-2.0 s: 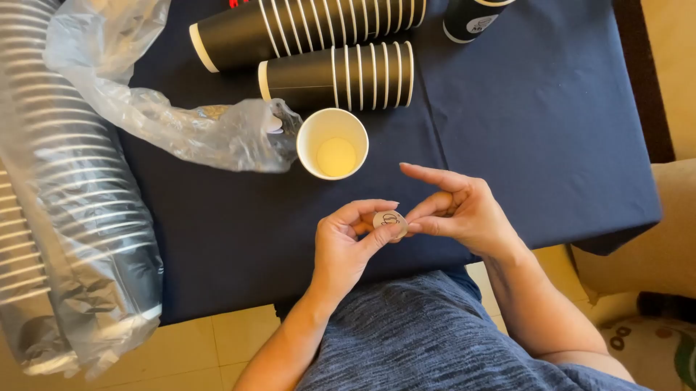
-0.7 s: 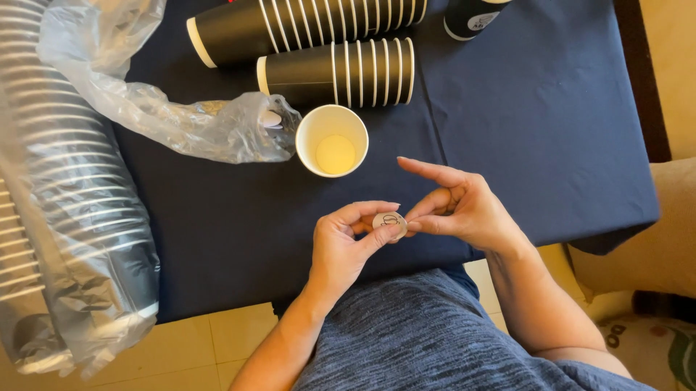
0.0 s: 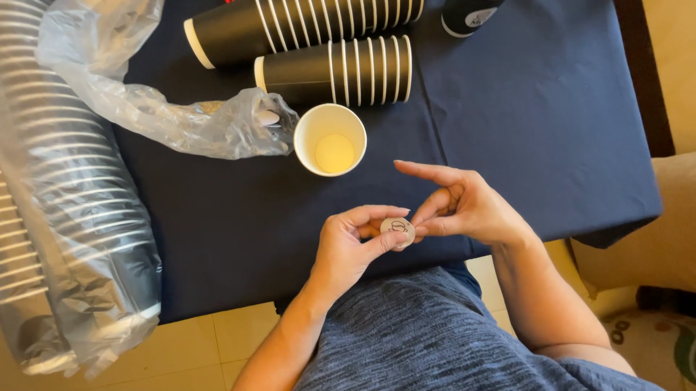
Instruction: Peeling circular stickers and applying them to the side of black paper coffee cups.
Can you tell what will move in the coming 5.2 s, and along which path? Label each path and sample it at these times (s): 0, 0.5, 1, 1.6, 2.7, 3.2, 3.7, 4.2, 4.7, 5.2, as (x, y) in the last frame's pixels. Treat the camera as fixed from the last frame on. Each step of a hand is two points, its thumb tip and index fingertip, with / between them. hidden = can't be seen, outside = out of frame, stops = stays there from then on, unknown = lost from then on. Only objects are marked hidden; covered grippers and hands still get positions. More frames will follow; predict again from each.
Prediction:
black paper cup: (329, 140) (329, 140) (329, 140) (329, 140) (329, 140) (329, 140) (329, 140) (329, 140) (346, 142) (415, 167)
round white logo sticker: (397, 232) (399, 230) (387, 232) (383, 226) (394, 225) (400, 216) (383, 209) (381, 46) (420, 28) (483, 9)
round sticker backing paper: hidden hidden hidden hidden hidden hidden (365, 219) (270, 130) hidden hidden
empty clear plastic sleeve: (139, 103) (139, 103) (139, 103) (139, 103) (139, 103) (139, 103) (139, 103) (139, 103) (106, 109) (97, 108)
left hand: (413, 238)/(407, 209) (398, 237)/(404, 228) (390, 231)/(393, 224) (390, 219)/(389, 214) (389, 208)/(397, 208) (392, 222)/(400, 199) (354, 216)/(353, 185) (252, 144)/(250, 143) (244, 98)/(259, 113) (218, 105)/(199, 99)
right hand: (416, 238)/(397, 162) (403, 240)/(383, 164) (400, 230)/(377, 159) (400, 217)/(395, 202) (402, 220)/(405, 212) (403, 215)/(409, 212) (392, 209)/(397, 204) (340, 188)/(383, 73) (355, 165)/(420, 57) (455, 153)/(480, 31)

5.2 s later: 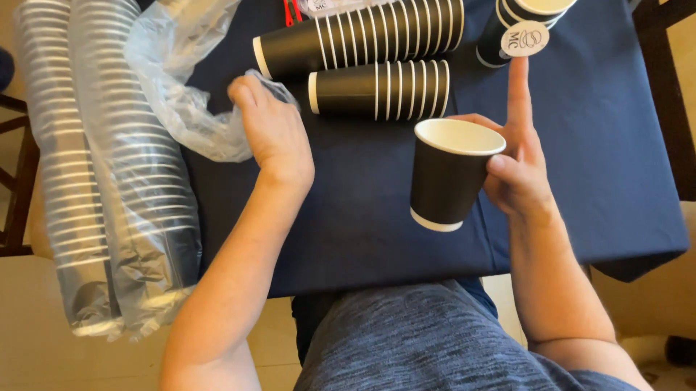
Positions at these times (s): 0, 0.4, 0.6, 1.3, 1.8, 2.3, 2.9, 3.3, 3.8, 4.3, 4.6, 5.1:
black paper cup: (451, 174) (446, 166) (439, 161) (401, 181) (421, 184) (432, 198) (419, 201) (413, 196) (409, 191) stops
round white logo sticker: (524, 39) (544, 36) (547, 33) (496, 78) (508, 80) (489, 73) (503, 80) (509, 78) (469, 192) (424, 204) (418, 203) (418, 202)
empty clear plastic sleeve: (174, 103) (208, 97) stops
left hand: (271, 110)/(255, 104) (337, 118)/(348, 127) (397, 166)/(376, 115) (414, 219)/(394, 160) (432, 228)/(396, 163) (418, 222)/(419, 178) (408, 214)/(415, 173) (403, 206)/(409, 172) (410, 202)/(386, 149) (397, 190)/(369, 147) (388, 190)/(375, 148) (404, 204)/(377, 147)
right hand: (492, 161)/(519, 59) (478, 160)/(535, 59) (463, 160)/(534, 59) (419, 210)/(494, 100) (429, 201)/(503, 101) (473, 189)/(484, 88) (440, 198)/(495, 102) (451, 193)/(502, 102) (495, 198)/(489, 192) (439, 203)/(439, 205) (431, 202)/(433, 203) (432, 202)/(434, 201)

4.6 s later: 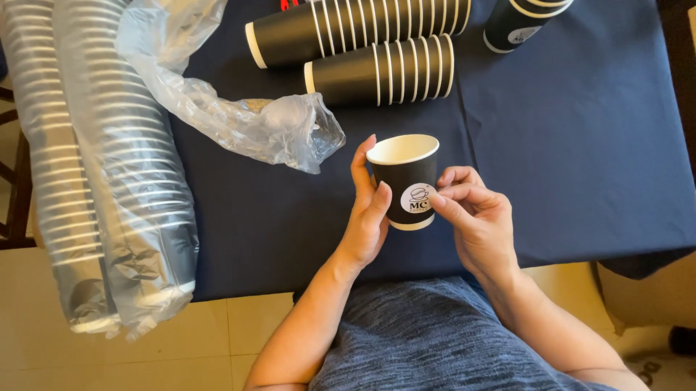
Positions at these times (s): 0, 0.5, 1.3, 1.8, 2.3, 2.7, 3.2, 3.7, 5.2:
black paper cup: (406, 180) (407, 181) (409, 186) (418, 196) (418, 198) (422, 202) (419, 200) (414, 198) outside
round white logo sticker: (418, 199) (417, 197) (419, 204) (426, 214) (426, 219) (427, 220) (425, 217) (419, 215) hidden
left hand: (385, 186)/(372, 141) (402, 200)/(375, 140) (406, 196)/(375, 144) (418, 206)/(392, 151) (415, 207)/(390, 156) (397, 203)/(393, 156) (397, 195)/(390, 157) (389, 191)/(388, 152) (404, 227)/(384, 185)
right hand: (431, 198)/(433, 198) (432, 197)/(434, 196) (446, 185)/(451, 177) (424, 211)/(439, 144) (419, 239)/(433, 162) (411, 225)/(445, 181) (418, 202)/(426, 156) (418, 236)/(435, 139) outside

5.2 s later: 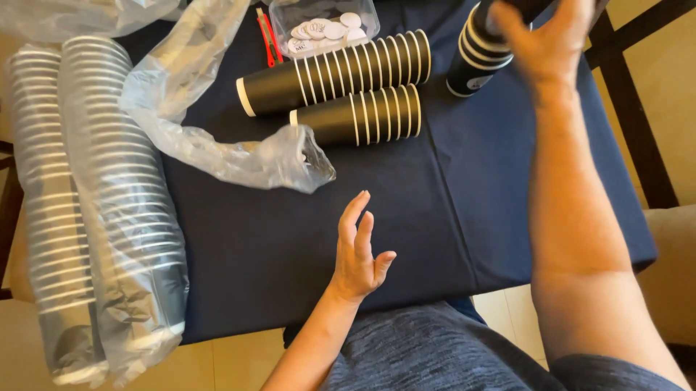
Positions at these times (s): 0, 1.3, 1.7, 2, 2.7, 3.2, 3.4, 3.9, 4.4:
black paper cup: (513, 13) (495, 21) stops
black paper cup: (325, 124) (325, 124) (325, 124) (325, 124) (325, 124) (325, 124) (325, 124) (324, 127) (307, 140)
left hand: (390, 255)/(369, 217) (427, 187)/(436, 163) (407, 202)/(413, 180) (378, 191)/(383, 172) (368, 195)/(373, 176) (349, 211)/(358, 198) (346, 212)/(354, 198) (336, 161)/(336, 102) (318, 171)/(301, 123)
right hand: (489, 11)/outside (468, 93)/(501, 30) (454, 92)/(474, 57) (454, 93)/(479, 53) (453, 87)/(483, 42) (498, 88)/(537, 34) (485, 109)/(488, 103) (372, 158)/(355, 87) (373, 156)/(357, 98)

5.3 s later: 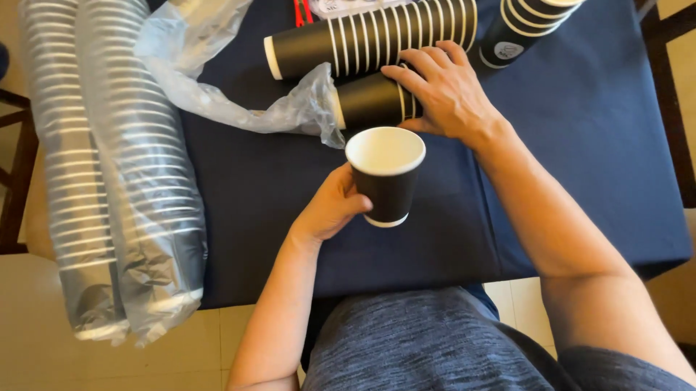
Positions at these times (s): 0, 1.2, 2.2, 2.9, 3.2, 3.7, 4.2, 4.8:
black paper cup: (385, 174) (397, 165) (402, 165) (397, 160) stops
round white logo sticker: hidden hidden outside (430, 189) (408, 210) (423, 214) (422, 215) (430, 222)
left hand: (374, 203)/(383, 157) (398, 198)/(392, 138) (400, 202)/(386, 125) (358, 209)/(341, 167) (416, 219)/(413, 192) (435, 219)/(428, 186) (430, 217)/(424, 187) (440, 224)/(432, 199)
right hand: (401, 127)/(386, 65) outside outside (433, 195)/(439, 168) (416, 220)/(419, 193) (430, 224)/(439, 190) (440, 222)/(439, 199) (451, 226)/(443, 220)

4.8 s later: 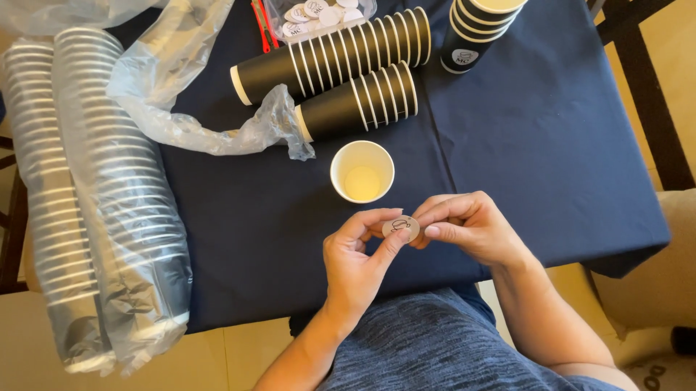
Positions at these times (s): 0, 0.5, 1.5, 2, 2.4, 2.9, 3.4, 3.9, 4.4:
round white logo sticker: (400, 229) (402, 229) (404, 244) stops
left hand: (409, 231)/(399, 207) (409, 231)/(400, 207) (414, 244)/(406, 221) (412, 244)/(404, 220) (412, 245)/(405, 222) (412, 243)/(405, 223) (416, 249)/(409, 226) stops
right hand: (421, 231)/(414, 227) (414, 232)/(414, 236) (419, 244)/(413, 245) (417, 246)/(412, 245) (418, 247)/(414, 246) (418, 247)/(414, 244) (423, 250)/(417, 250) stops

